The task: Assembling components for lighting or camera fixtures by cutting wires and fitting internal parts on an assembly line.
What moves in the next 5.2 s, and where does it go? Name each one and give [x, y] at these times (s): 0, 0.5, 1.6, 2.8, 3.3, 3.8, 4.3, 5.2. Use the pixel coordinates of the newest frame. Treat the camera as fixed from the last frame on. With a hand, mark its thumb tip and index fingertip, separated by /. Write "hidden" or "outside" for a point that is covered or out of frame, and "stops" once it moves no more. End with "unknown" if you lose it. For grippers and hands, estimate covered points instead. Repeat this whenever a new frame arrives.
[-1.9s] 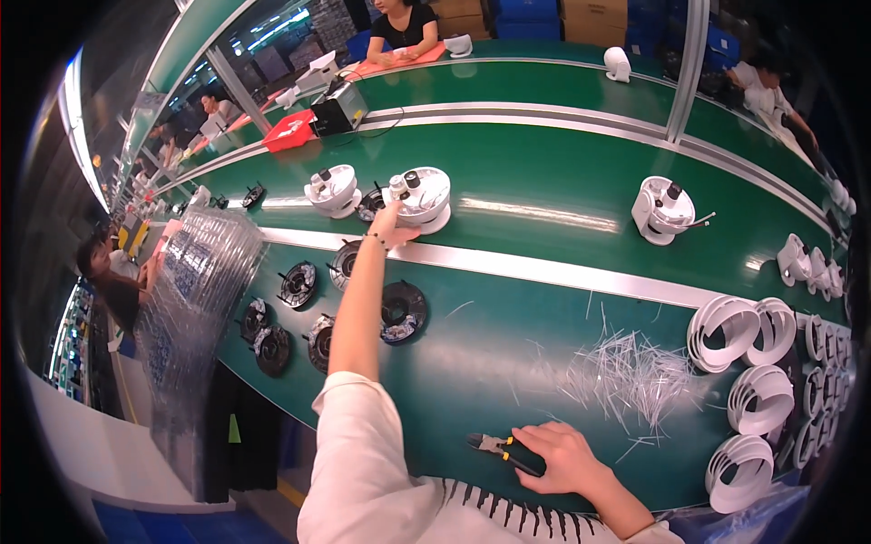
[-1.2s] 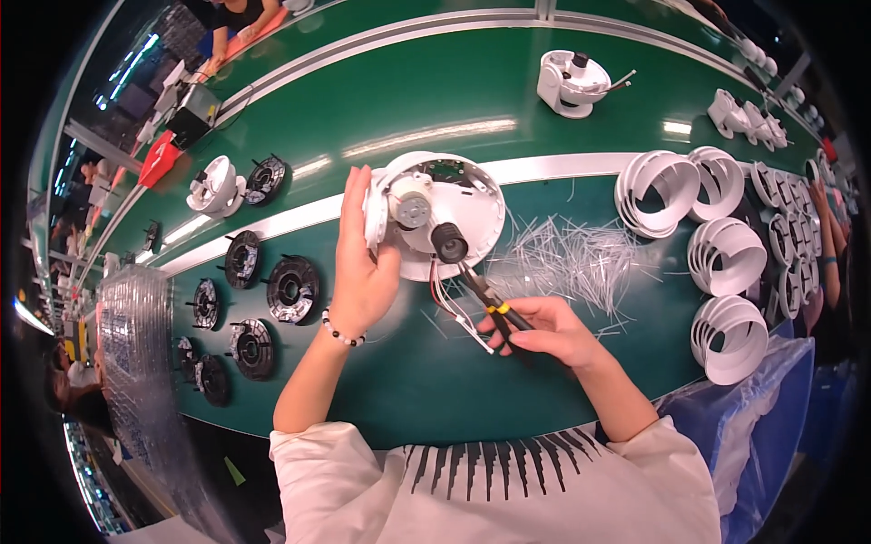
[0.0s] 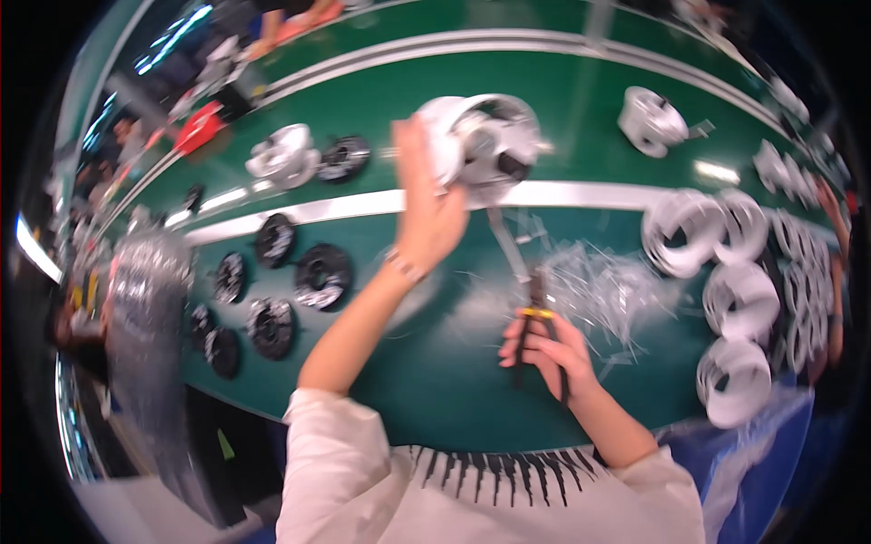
cutting pliers with black and yellow handles: [538, 314] [560, 309] [571, 303] [534, 317] [520, 327] [519, 324] [493, 373] [466, 405]
white camera housing with lens and wires: [482, 147] [667, 134] stops
white camera housing with lens and wires: [283, 156] [283, 156] [283, 156] [526, 214] [573, 239] [585, 240] [474, 119] [512, 115]
black disc with circuit board: [343, 158] [343, 158] [343, 158] [343, 158] [343, 158] [343, 158] [343, 158] [382, 235]
left hand: [448, 182]/[420, 117] [468, 111]/[466, 123] [289, 153]/[268, 127] [439, 234]/[471, 196] [462, 261]/[515, 247] [455, 241]/[505, 219] [447, 144]/[426, 118] [383, 221]/[380, 198]
right hand: [541, 340]/[519, 311] [568, 339]/[548, 303] [590, 328]/[562, 300] [557, 337]/[513, 328] [526, 347]/[505, 335] [523, 346]/[504, 330] [506, 407]/[496, 356] [704, 199]/[712, 199]

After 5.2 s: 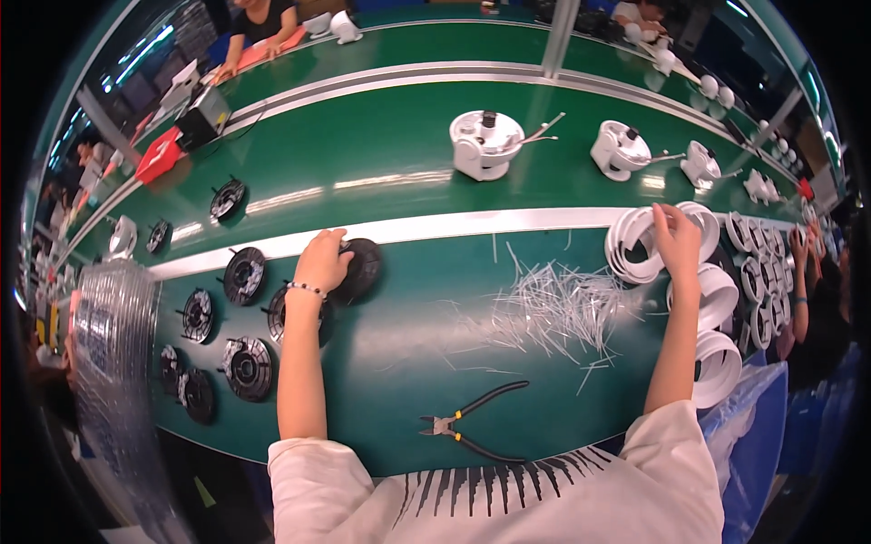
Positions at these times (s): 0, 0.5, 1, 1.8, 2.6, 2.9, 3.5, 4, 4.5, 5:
black disc with circuit board: [352, 269] [391, 239] [364, 218] [425, 245] [461, 314] [466, 315] [476, 322] [503, 312] [498, 169] [628, 175]
white plastic ring: [637, 243] [465, 316] [443, 382] [507, 284] [470, 316] [467, 316] [473, 322] [502, 312] [498, 171] [628, 175]
white plastic ring: hidden [637, 242] [637, 242] [637, 242] [637, 242] [637, 242] [637, 242] [637, 242] [637, 242] [654, 236]
left hand: [349, 255]/[344, 232] [377, 236]/[378, 224] [339, 213]/[348, 200] [437, 273]/[418, 229] [424, 272]/[474, 284] [423, 271]/[475, 276] [433, 296]/[480, 286] [449, 278]/[497, 271] [453, 146]/[475, 156] [399, 126]/[393, 118]
right hand: [655, 206]/[662, 205] [512, 367]/[498, 359] [467, 441]/[444, 339] [501, 337]/[562, 236] [456, 375]/[505, 261] [457, 374]/[501, 261] [460, 378]/[511, 264] [480, 365]/[522, 263] [636, 231]/[647, 200] [690, 228]/[695, 226]

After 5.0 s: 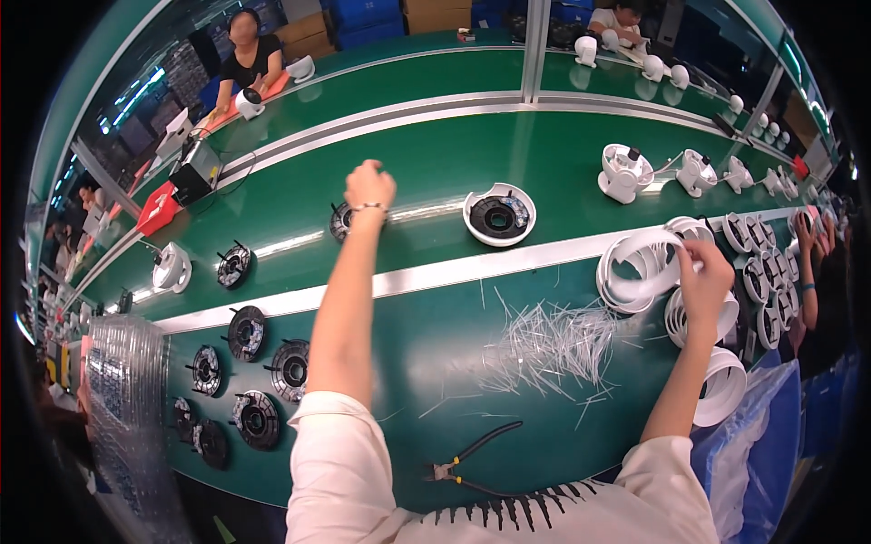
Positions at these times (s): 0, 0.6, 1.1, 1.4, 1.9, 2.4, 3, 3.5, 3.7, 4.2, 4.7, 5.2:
black disc with circuit board: [352, 220] [379, 236] [430, 290] [431, 294] [485, 345] [476, 352] [477, 348] [493, 286] [478, 229] [505, 200] stops
black disc with circuit board: [234, 265] [234, 265] [234, 265] [234, 265] [234, 265] [234, 265] [234, 265] [234, 265] [234, 265] [234, 265] [374, 241] [514, 267]
white plastic ring: [644, 264] [461, 441] [461, 441] [454, 432] [505, 329] [476, 348] [475, 343] [485, 280] [479, 229] [505, 201] stops
white plastic ring: hidden [625, 272] [625, 272] [625, 272] [625, 272] [625, 272] [625, 272] [625, 272] [631, 272] [642, 307] [491, 428] [484, 436]
left hand: [383, 173]/[377, 165] [364, 224]/[357, 217] [415, 269]/[408, 255] [420, 279]/[414, 262] [439, 304]/[496, 300] [448, 293]/[496, 303] [437, 311]/[489, 306] [446, 253]/[481, 256] [453, 206]/[472, 206] [348, 201]/[324, 181] [364, 224]/[359, 211] [410, 253]/[405, 233]
right hand: [681, 249]/[686, 246] [480, 456]/[479, 391] [473, 485]/[450, 405] [468, 473]/[453, 396] [486, 365]/[545, 294] [466, 401]/[502, 306] [452, 392]/[521, 297] [519, 330]/[567, 263] [632, 247]/[638, 220] [627, 313]/[634, 308] [526, 467]/[522, 467] [482, 468]/[493, 395]

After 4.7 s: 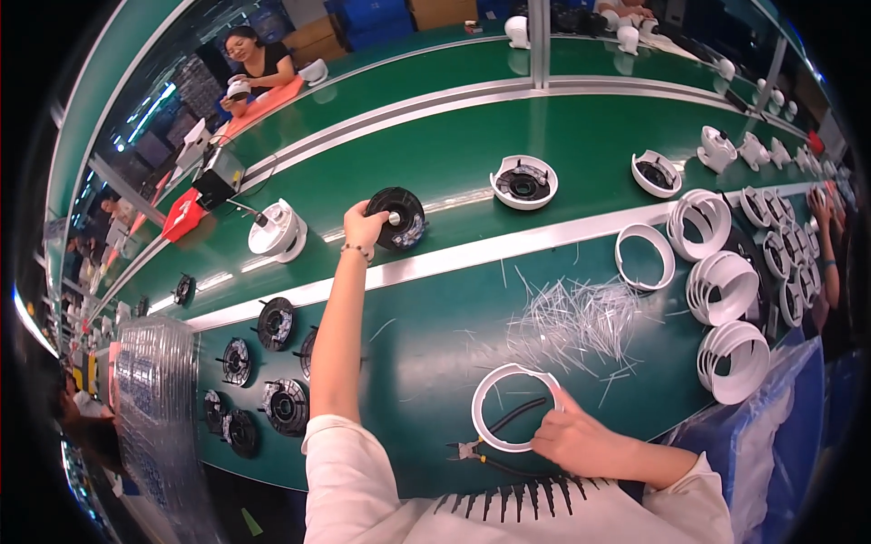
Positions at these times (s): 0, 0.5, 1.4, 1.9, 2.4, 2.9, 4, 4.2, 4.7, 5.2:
cutting pliers with black and yellow handles: [480, 449] [480, 449] [480, 449] [480, 449] [480, 449] [480, 449] [480, 449] [480, 449] [480, 449] [512, 406]
black disc with circuit board: [395, 219] [460, 232] [452, 229] [517, 271] [514, 310] [515, 314] [499, 208] [481, 193] [520, 178] [520, 178]
white plastic ring: [517, 407] [509, 412] [509, 412] [574, 290] [533, 309] [514, 312] [501, 208] [482, 193] [521, 179] [521, 179]
white camera housing with lens and wires: [278, 231] [278, 231] [278, 231] [278, 231] [278, 231] [278, 231] [278, 231] [278, 231] [395, 191] [409, 214]
left hand: [387, 213]/[382, 202] [433, 236]/[427, 217] [441, 236]/[432, 219] [516, 288]/[500, 254] [483, 267]/[529, 272] [462, 261]/[534, 273] [467, 193]/[479, 190] [443, 182]/[452, 184] [427, 193]/[427, 188] [416, 235]/[412, 212]
right hand: [552, 446]/[548, 447] [509, 448]/[519, 373] [497, 471]/[466, 398] [561, 321]/[627, 245] [514, 354]/[588, 256] [502, 360]/[557, 255] [499, 468]/[487, 405] [523, 477]/[502, 421] [547, 466]/[506, 424] [549, 418]/[546, 384]

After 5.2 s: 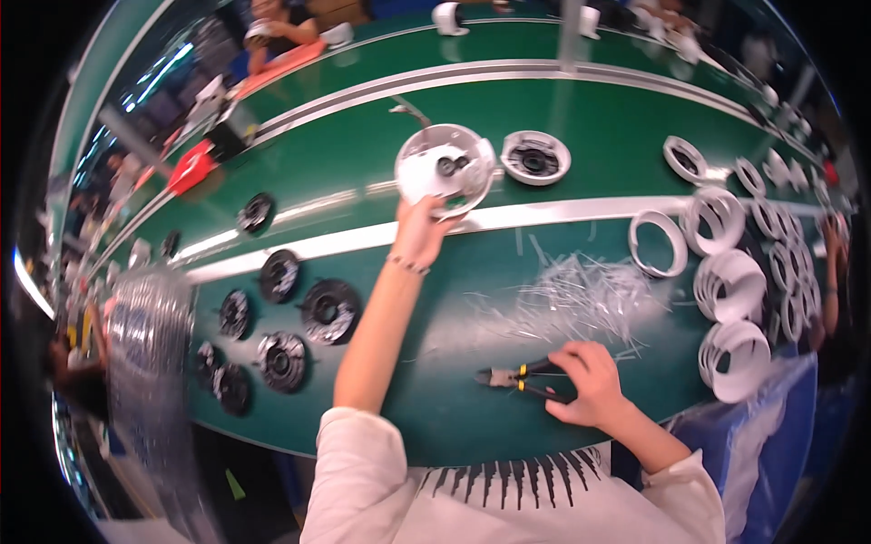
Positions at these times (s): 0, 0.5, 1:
cutting pliers with black and yellow handles: [521, 378] [584, 240] [572, 233]
white camera housing with lens and wires: [445, 170] [587, 248] [644, 254]
left hand: [441, 198]/[438, 176] [497, 267]/[492, 217] [503, 268]/[495, 226]
right hand: [556, 395]/[558, 359] [606, 286]/[622, 235] [601, 265]/[601, 230]

